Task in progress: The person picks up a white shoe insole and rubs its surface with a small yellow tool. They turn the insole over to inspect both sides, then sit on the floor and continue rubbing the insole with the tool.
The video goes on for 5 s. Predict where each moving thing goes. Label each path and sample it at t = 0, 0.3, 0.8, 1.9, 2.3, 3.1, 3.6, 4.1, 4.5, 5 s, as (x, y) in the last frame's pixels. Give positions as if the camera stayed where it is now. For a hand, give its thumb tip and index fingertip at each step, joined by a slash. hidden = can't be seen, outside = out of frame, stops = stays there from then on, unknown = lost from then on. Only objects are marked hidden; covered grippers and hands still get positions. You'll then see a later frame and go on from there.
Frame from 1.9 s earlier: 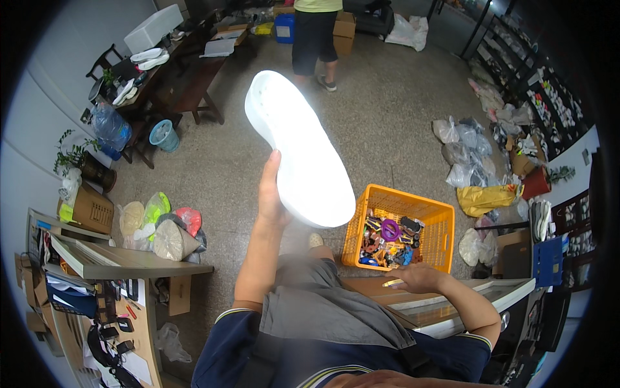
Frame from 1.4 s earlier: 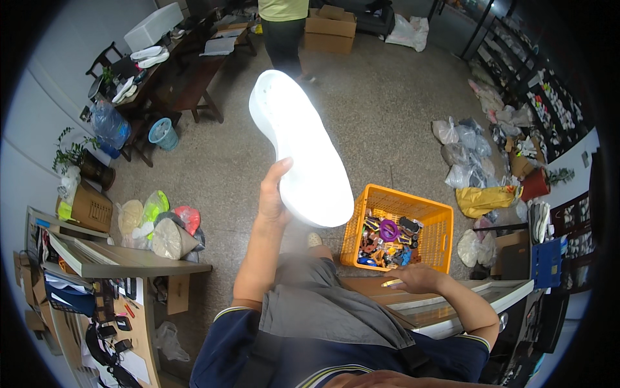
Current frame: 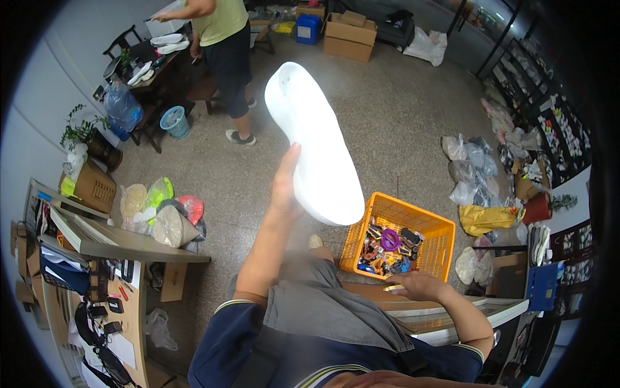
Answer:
white shoe sole: (316, 144) (317, 144) (317, 146) (317, 144) (316, 143) (318, 143) (320, 144) (314, 139) (321, 145) (368, 186)
small yellow tool: (393, 288) (393, 288) (392, 287) (394, 287) (393, 286) (394, 286) (393, 286) (394, 287) (394, 285) (441, 238)
left hand: (296, 145)/(318, 138) (300, 150)/(320, 143) (290, 142)/(318, 133) (294, 144)/(319, 137) (288, 139)/(316, 129) (297, 143)/(321, 136) (293, 140)/(320, 131) (336, 171)/(322, 139) (348, 186)/(336, 148) (381, 226)/(376, 187)
right hand: (391, 294)/(388, 281) (393, 294)/(389, 282) (392, 294)/(388, 282) (393, 294)/(389, 281) (394, 292)/(390, 281) (394, 293)/(390, 280) (394, 293)/(389, 280) (393, 293)/(389, 281) (393, 288)/(389, 276) (433, 233)/(421, 240)

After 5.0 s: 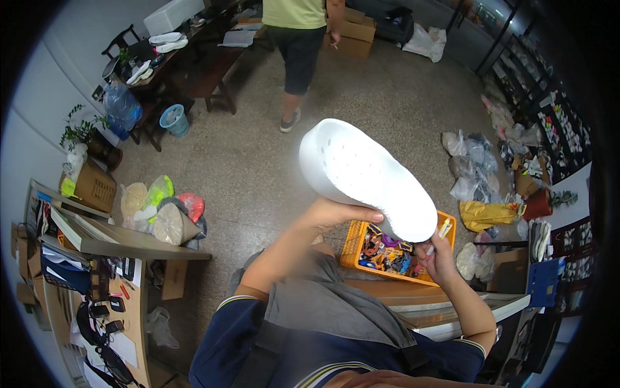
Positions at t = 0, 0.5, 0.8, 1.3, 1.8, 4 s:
white shoe sole: (368, 179) (380, 183) (380, 190) (378, 190) (377, 190) (377, 183)
left hand: (382, 219)/(376, 180) (372, 198)/(368, 165) (345, 160)/(345, 148) (337, 151)/(341, 146) (344, 159)/(339, 145) (328, 160)/(323, 130)
right hand: (434, 227)/(422, 234) (426, 233)/(420, 229) (423, 233)/(419, 234) (421, 234)/(419, 236) (420, 234)/(419, 237) (424, 236)/(430, 213)

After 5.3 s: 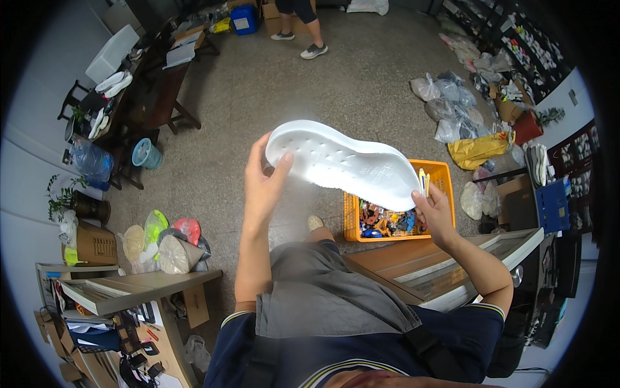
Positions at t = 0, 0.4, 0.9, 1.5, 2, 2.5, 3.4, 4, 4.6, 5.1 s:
white shoe sole: (343, 165) (350, 161) (345, 161) (358, 181) (376, 203) (376, 214) (376, 216) (378, 221) stops
small yellow tool: (424, 183) (418, 183) (409, 191) (412, 201) (411, 207) (414, 204) (405, 217) (419, 196) stops
left hand: (291, 154)/(279, 135) (293, 159)/(280, 131) (336, 170)/(326, 156) (363, 192)/(355, 172) (379, 216)/(373, 192) (378, 222)/(373, 198) (380, 217)/(371, 202) (380, 223)/(373, 200) (382, 225)/(372, 198) (380, 231)/(372, 199)
right hand: (414, 193)/(409, 191) (414, 191)/(405, 181) (405, 202)/(394, 189) (399, 213)/(393, 202) (397, 218)/(396, 215) (400, 212)/(398, 211) (390, 237)/(390, 222) (406, 208)/(406, 205) (408, 206)/(407, 204) (410, 208)/(411, 216)

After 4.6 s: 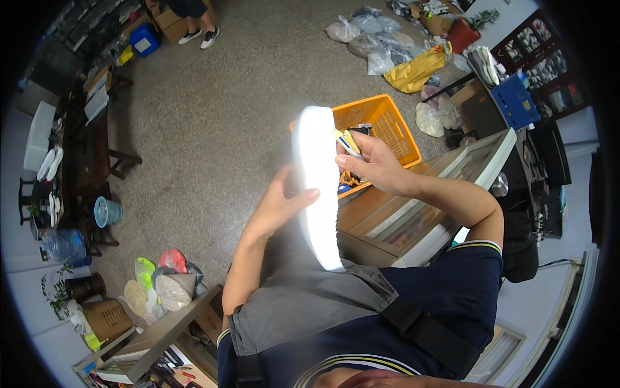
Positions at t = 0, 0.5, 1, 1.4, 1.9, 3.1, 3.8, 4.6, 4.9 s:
small yellow tool: (348, 144) (348, 148) (353, 146) (352, 150) (352, 151) (357, 148) (362, 138) (360, 132) (358, 142)
left hand: (319, 193)/(303, 166) (318, 200)/(304, 167) (312, 202)/(296, 168) (316, 207)/(296, 171) (320, 209)/(300, 171) stops
right hand: (338, 162)/(338, 160) (342, 164)/(347, 171) (336, 165)/(339, 167) (339, 168)/(341, 168) (345, 169)/(344, 171) (344, 164)/(349, 167) (348, 151)/(350, 163) (348, 148)/(351, 157) (349, 161)/(351, 167)

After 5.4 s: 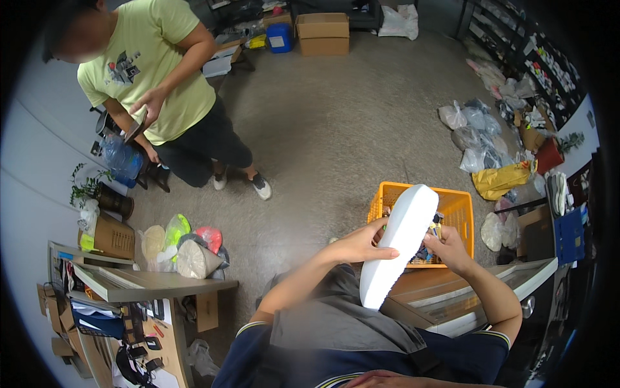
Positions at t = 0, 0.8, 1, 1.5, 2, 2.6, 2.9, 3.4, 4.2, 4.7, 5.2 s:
white shoe sole: (398, 245) (397, 246) (396, 245) (395, 244) (398, 245) (397, 240) (396, 232) (398, 235) (399, 244) stops
small yellow tool: (435, 233) (429, 240) (419, 251) (422, 246) (425, 244) (426, 243) (426, 242) (427, 244) (428, 245) (434, 235) (433, 231)
left hand: (397, 255)/(394, 223) (397, 253)/(387, 219) (396, 249)/(386, 218) (396, 246)/(386, 222) (398, 249)/(388, 220) (398, 249)/(382, 215) (399, 252)/(380, 211) (400, 251)/(383, 215) (399, 250)/(388, 218) stops
right hand: (424, 237)/(419, 242) (415, 251)/(418, 247) (409, 262)/(402, 252) (412, 256)/(406, 253) (413, 255)/(411, 250) (414, 253)/(411, 248) (416, 251)/(414, 251) (419, 253)/(417, 253) (413, 258)/(412, 251) (420, 244)/(420, 247) (421, 239)/(418, 243)

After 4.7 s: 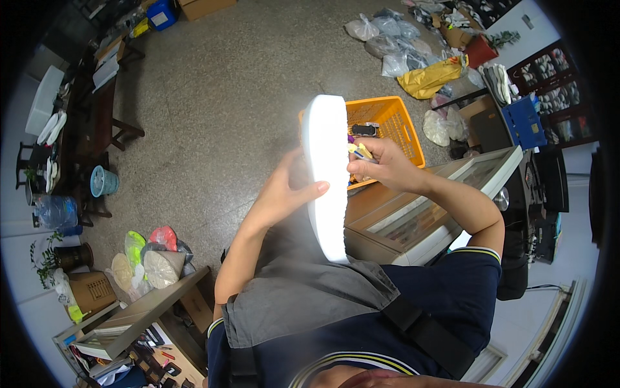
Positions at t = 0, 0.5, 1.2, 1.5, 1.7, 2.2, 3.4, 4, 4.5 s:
white shoe sole: (327, 178) (329, 176) (197, 121) (151, 132) (144, 134) (130, 149) (114, 149) (111, 153) (109, 155)
small yellow tool: (362, 152) (361, 149) (375, 143) (372, 142) (371, 145) (366, 147) stops
left hand: (326, 185)/(304, 151) (329, 186)/(307, 150) (189, 145)/(180, 126) (154, 159)/(139, 142) (150, 162)/(132, 147) (135, 177)/(121, 159) (136, 171)/(116, 162) (128, 171)/(112, 162) (124, 174)/(110, 169)
right hand: (349, 168)/(351, 171) (348, 162)/(346, 167) (357, 158)/(361, 157) (356, 156)/(362, 155) (355, 157)/(361, 157) (353, 160)/(357, 159) stops

